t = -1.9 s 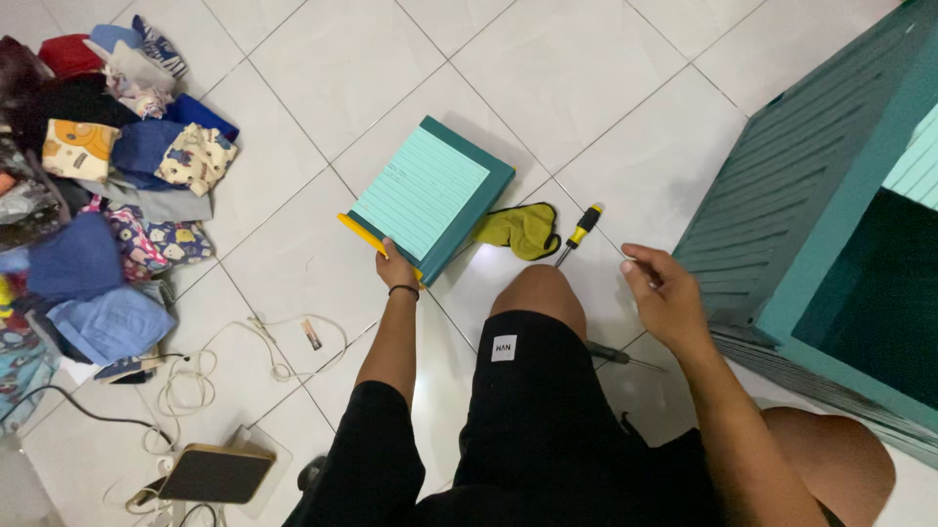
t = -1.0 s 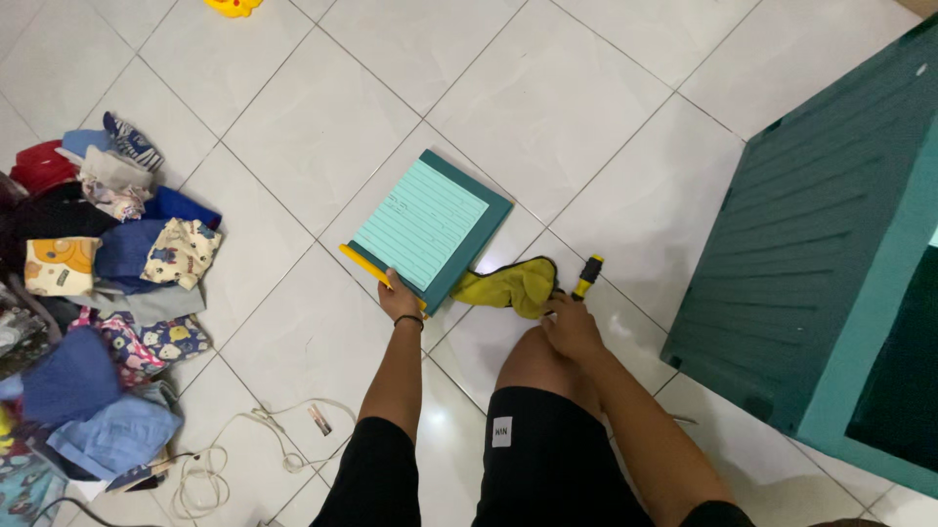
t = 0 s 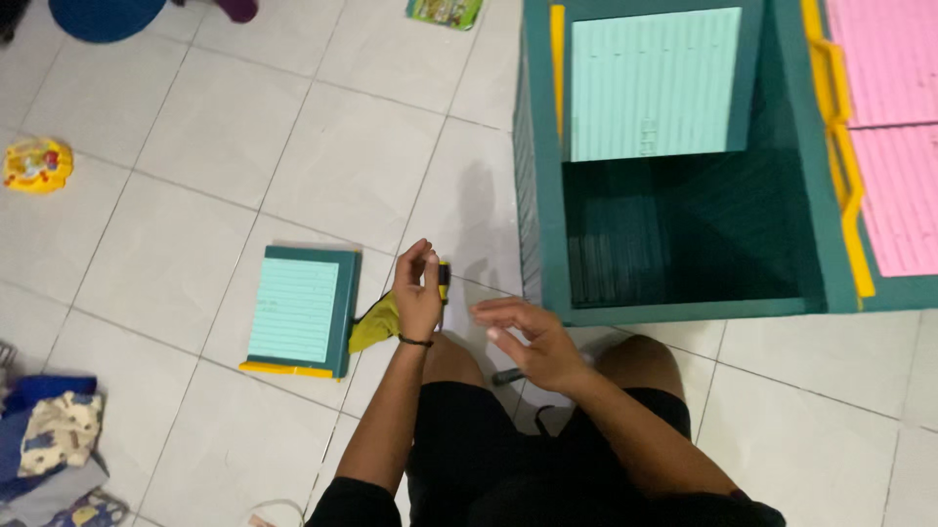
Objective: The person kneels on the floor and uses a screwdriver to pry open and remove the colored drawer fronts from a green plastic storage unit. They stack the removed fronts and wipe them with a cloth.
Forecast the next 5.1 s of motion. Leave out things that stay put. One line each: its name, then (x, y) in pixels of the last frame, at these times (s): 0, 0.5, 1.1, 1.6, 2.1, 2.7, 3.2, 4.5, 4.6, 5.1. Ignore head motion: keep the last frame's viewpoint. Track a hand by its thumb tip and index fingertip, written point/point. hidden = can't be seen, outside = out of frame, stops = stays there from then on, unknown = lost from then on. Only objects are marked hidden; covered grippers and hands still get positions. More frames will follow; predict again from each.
mint green door panel with yellow handle: (655, 82) (655, 82) (641, 81) (650, 77) (661, 66) (657, 41) (647, 49) (624, 83) (626, 89) (630, 69)
left hand: (434, 257)/(424, 243) (570, 143)/(539, 93) (549, 141)/(526, 95) (542, 141)/(518, 96) (532, 144)/(527, 91) (509, 25)/outside (507, 9)/outside (507, 16)/(505, 6) (508, 13)/(507, 2) (519, 31)/(503, 9)
right hand: (487, 334)/(475, 318) (645, 148)/(659, 150) (654, 127)/(645, 132) (669, 120)/(674, 117) (685, 106)/(693, 91) (677, 84)/(686, 66) (669, 91)/(679, 70) (647, 126)/(639, 119) (648, 136)/(637, 131) (651, 87)/(729, 83)

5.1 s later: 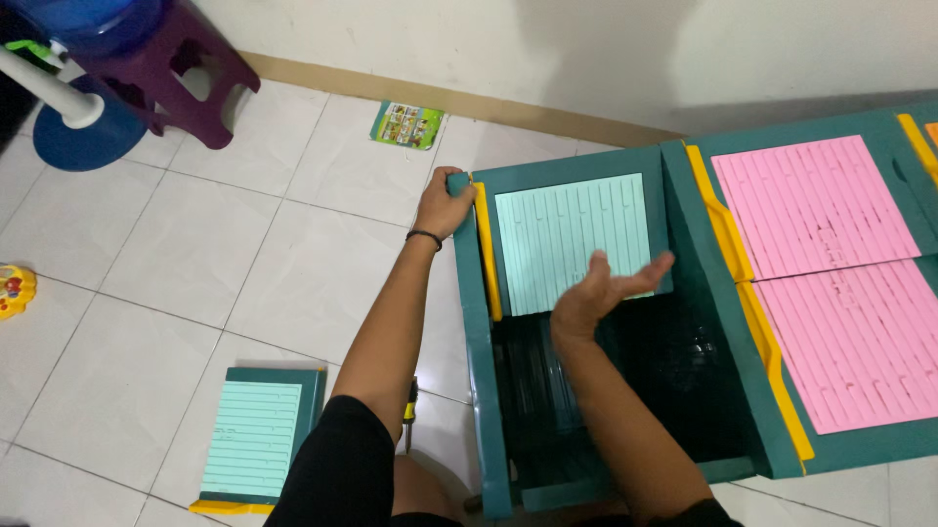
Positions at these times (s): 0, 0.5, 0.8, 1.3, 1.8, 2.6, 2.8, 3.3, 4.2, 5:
mint green door panel with yellow handle: (575, 239) (580, 252) (574, 254) (557, 250) (523, 220) (326, 403) (274, 451) (254, 451) (262, 452) (311, 439)
green plastic storage unit: (762, 300) (762, 300) (762, 300) (762, 300) (762, 300) (762, 300) (762, 300) (762, 300) (762, 300) (730, 340)
left hand: (473, 190)/(458, 170) (476, 222)/(457, 183) (472, 224)/(457, 184) (467, 229)/(450, 197) (452, 251)/(445, 233) (334, 506)/(335, 497) outside (264, 520)/(249, 526) (278, 508)/outside outside
right hand: (594, 257)/(665, 254) (479, 168)/(492, 181) (483, 163)/(494, 177) (489, 152)/(503, 174) (486, 166)/(486, 137) (424, 403)/(432, 349) (356, 427)/(363, 380) (384, 465)/(387, 442) (369, 478)/(371, 453) (668, 412)/(667, 400)

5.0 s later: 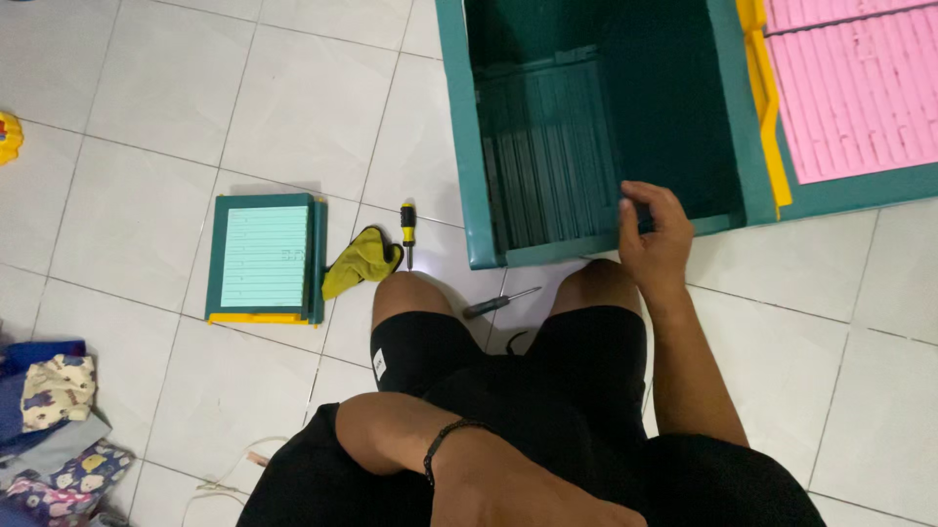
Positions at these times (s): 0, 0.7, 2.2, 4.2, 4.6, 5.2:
pink door panel with yellow handle: (865, 100) (865, 100) (863, 79) (830, 72) (868, 45) (689, 36)
green plastic storage unit: (703, 117) (754, 111) (759, 92) (715, 88) stops
left hand: outside (611, 352)/(626, 318) (684, 176)/(653, 156) (607, 119)/(578, 98) (599, 121)/(564, 99) (565, 202)/(557, 150)
right hand: (625, 201)/(625, 187) (594, 180)/(593, 174) (709, 190)/(722, 164) (662, 51)/(689, 53) outside (555, 92)/(586, 56)

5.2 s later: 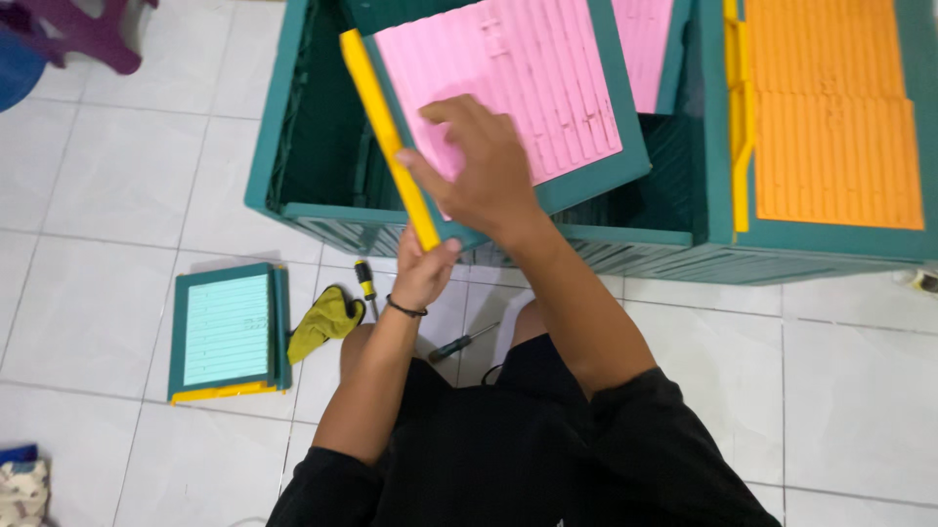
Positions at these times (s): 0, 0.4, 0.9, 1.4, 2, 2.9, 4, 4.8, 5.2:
pink door panel with yellow handle: (501, 105) (356, 178) (166, 337) (197, 338) (201, 337) (218, 338) stops
pink door panel with yellow handle: (645, 51) (645, 51) (645, 51) (645, 51) (645, 51) (645, 51) (609, 39) (604, 55) (604, 55)
left hand: (459, 242)/(451, 197) (309, 327)/(317, 287) (225, 445)/(209, 430) (240, 384)/(226, 389) (247, 381)/(236, 401) (429, 201)/(402, 171) (513, 93)/(485, 39) (529, 101)/(497, 32) outside
right hand: (417, 153)/(437, 123) (477, 187)/(474, 163) (286, 301)/(281, 259) (359, 327)/(354, 311) (367, 322)/(364, 309) (531, 168)/(528, 154) (635, 76)/(621, 82) (614, 113)/(596, 130) outside

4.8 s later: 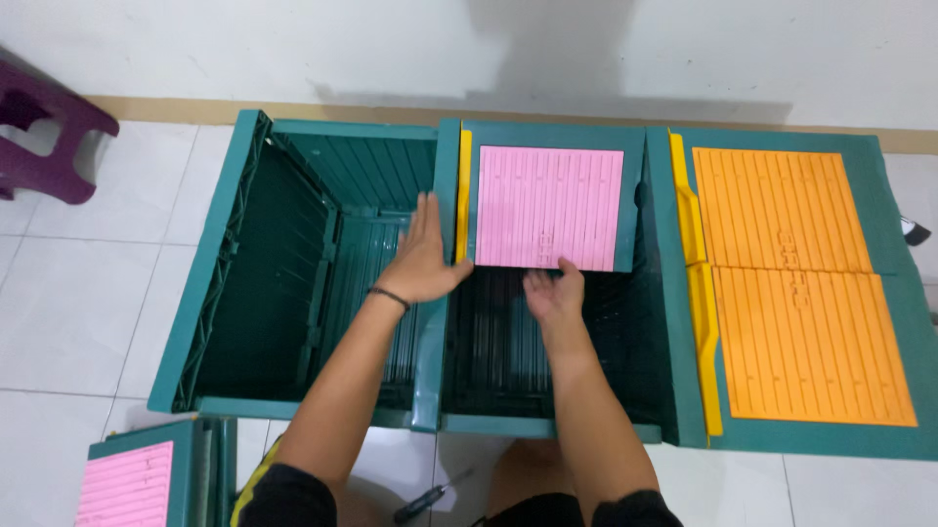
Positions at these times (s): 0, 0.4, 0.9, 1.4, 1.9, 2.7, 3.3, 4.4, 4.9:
pink door panel with yellow handle: (548, 203) (548, 203) (542, 214) (543, 214) (526, 207) (449, 221) (289, 384) outside outside
left hand: (465, 259)/(427, 196) (447, 140)/(434, 104) (453, 155)/(441, 118) (440, 159)/(429, 122) (437, 150)/(427, 115) (361, 285)/(367, 262) outside outside outside
right hand: (561, 255)/(546, 265) (470, 119)/(470, 110) (455, 111)/(465, 124) (461, 108)/(471, 125) (445, 101)/(453, 115) (529, 176)/(561, 142) (393, 398)/(381, 359) (315, 521)/(307, 511) (354, 521)/(346, 511)

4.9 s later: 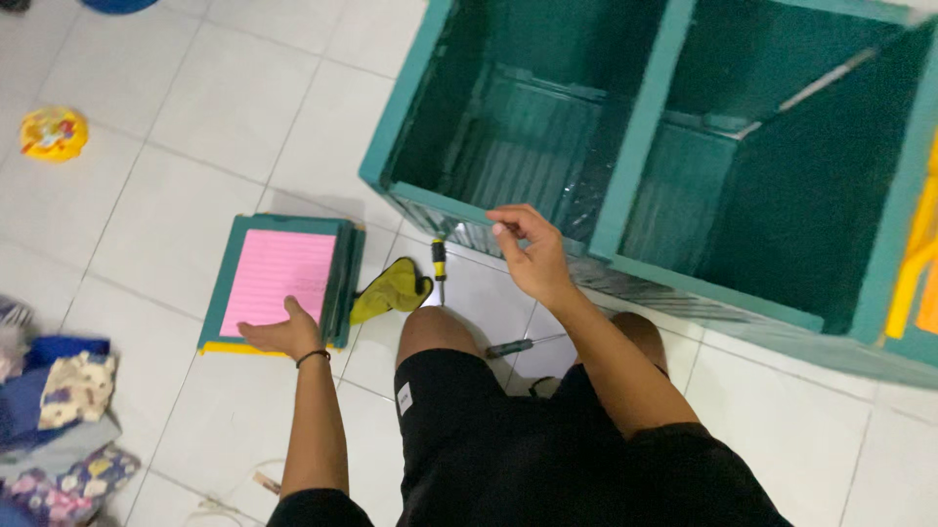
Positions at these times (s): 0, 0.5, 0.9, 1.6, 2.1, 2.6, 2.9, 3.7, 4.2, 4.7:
orange door panel with yellow handle: (919, 285) (919, 285) (919, 285) (919, 285) (919, 285) (878, 248) (890, 249) (901, 256) (874, 238) (898, 248)
green plastic storage unit: (703, 168) (703, 168) (723, 165) (709, 131) (749, 148) stops
left hand: (292, 295)/(240, 316) (471, 206)/(404, 176) (444, 195)/(400, 164) (686, 194)/(677, 148) (771, 211)/(754, 178) (767, 218)/(741, 188) (764, 218)/(739, 191) (757, 236)/(789, 206) (754, 232)/(797, 192) (752, 239)/(833, 201)
right hand: (496, 225)/(492, 215) (798, 278)/(812, 265) (740, 277)/(741, 302) (680, 242)/(683, 235) (815, 236)/(841, 227) (796, 195)/(812, 209) (806, 197)/(823, 208) (837, 217)/(869, 219) outside outside

